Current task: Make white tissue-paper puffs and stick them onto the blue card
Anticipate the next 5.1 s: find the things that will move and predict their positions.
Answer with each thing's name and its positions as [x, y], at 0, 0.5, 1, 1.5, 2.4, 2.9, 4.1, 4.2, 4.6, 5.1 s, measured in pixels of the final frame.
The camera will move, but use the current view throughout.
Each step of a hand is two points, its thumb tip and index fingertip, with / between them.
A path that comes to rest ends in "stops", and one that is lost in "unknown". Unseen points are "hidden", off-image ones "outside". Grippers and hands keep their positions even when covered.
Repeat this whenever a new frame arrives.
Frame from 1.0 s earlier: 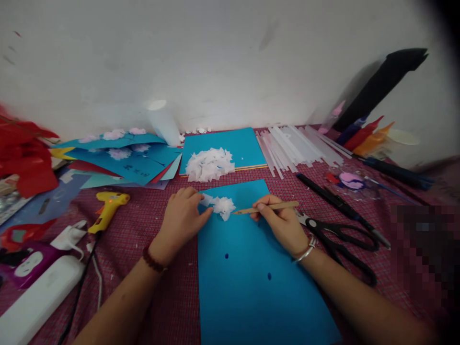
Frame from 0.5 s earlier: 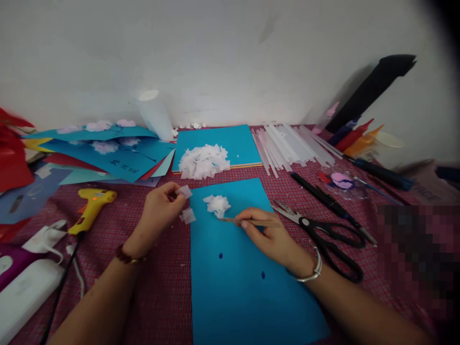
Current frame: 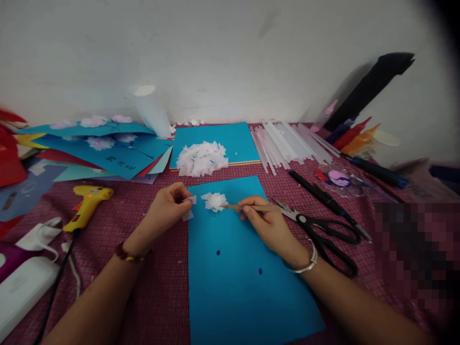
white tissue-paper square: [192, 200] [192, 197] [215, 229] [218, 209] [214, 211] [215, 213] [221, 206] stops
left hand: [193, 201]/[189, 201] [194, 199]/[195, 200] [213, 222]/[213, 226] [211, 209]/[218, 199] [200, 202]/[205, 198] [203, 211]/[206, 212] [218, 207]/[217, 211] [217, 206]/[217, 210] [217, 200]/[217, 205] [211, 205]/[209, 207]

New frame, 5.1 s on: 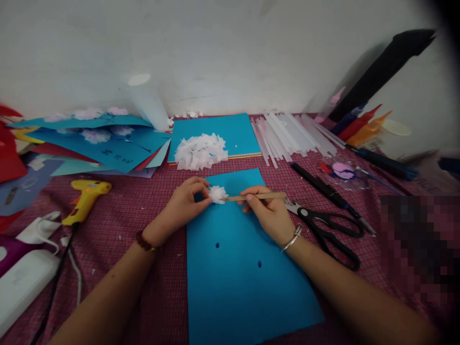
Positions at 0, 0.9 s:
left hand: [210, 198]/[208, 201] [185, 200]/[178, 208]

